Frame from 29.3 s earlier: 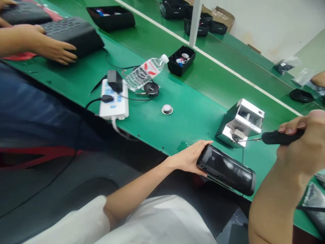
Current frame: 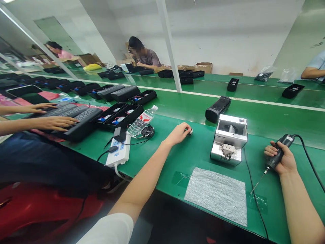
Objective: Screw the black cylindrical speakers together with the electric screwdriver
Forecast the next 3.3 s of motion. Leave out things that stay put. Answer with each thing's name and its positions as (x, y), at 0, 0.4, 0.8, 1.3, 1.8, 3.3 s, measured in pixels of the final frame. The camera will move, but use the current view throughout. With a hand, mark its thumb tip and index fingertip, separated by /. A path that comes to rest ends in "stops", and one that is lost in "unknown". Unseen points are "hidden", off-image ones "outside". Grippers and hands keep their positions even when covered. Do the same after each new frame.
black electric screwdriver: hidden (278, 153) (273, 153) (274, 154) (276, 155) (263, 174)
small round silver disc: (190, 131) (178, 134) (167, 141) (167, 140) (168, 139) hidden
left hand: (191, 130)/(189, 131) (180, 132)/(175, 136) (176, 135)/(172, 137) (221, 119)/(219, 119) (218, 118)/(223, 120) unknown

